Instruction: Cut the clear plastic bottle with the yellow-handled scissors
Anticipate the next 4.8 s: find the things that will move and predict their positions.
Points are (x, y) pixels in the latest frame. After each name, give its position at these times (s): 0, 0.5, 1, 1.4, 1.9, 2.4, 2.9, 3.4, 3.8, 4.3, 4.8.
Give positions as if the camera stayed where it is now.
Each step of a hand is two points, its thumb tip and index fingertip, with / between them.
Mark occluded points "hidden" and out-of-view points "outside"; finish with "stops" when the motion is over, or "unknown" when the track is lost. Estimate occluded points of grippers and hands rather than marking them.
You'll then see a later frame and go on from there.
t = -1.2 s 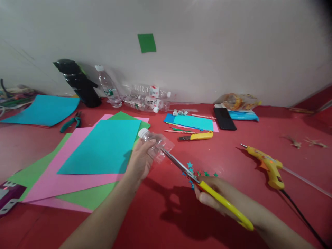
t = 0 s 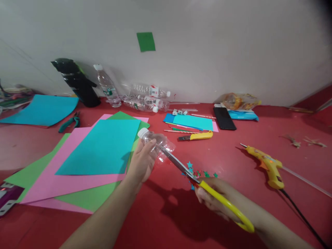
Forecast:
left hand: (156, 138)/(156, 135) (158, 140)/(156, 134) (158, 140)/(156, 135) (159, 140)/(157, 135) (158, 141)/(157, 135) (162, 144)/(160, 138) (161, 144)/(159, 137) (164, 144)/(161, 139) (164, 145)/(162, 139) (165, 146)/(164, 142) (165, 148)/(166, 142)

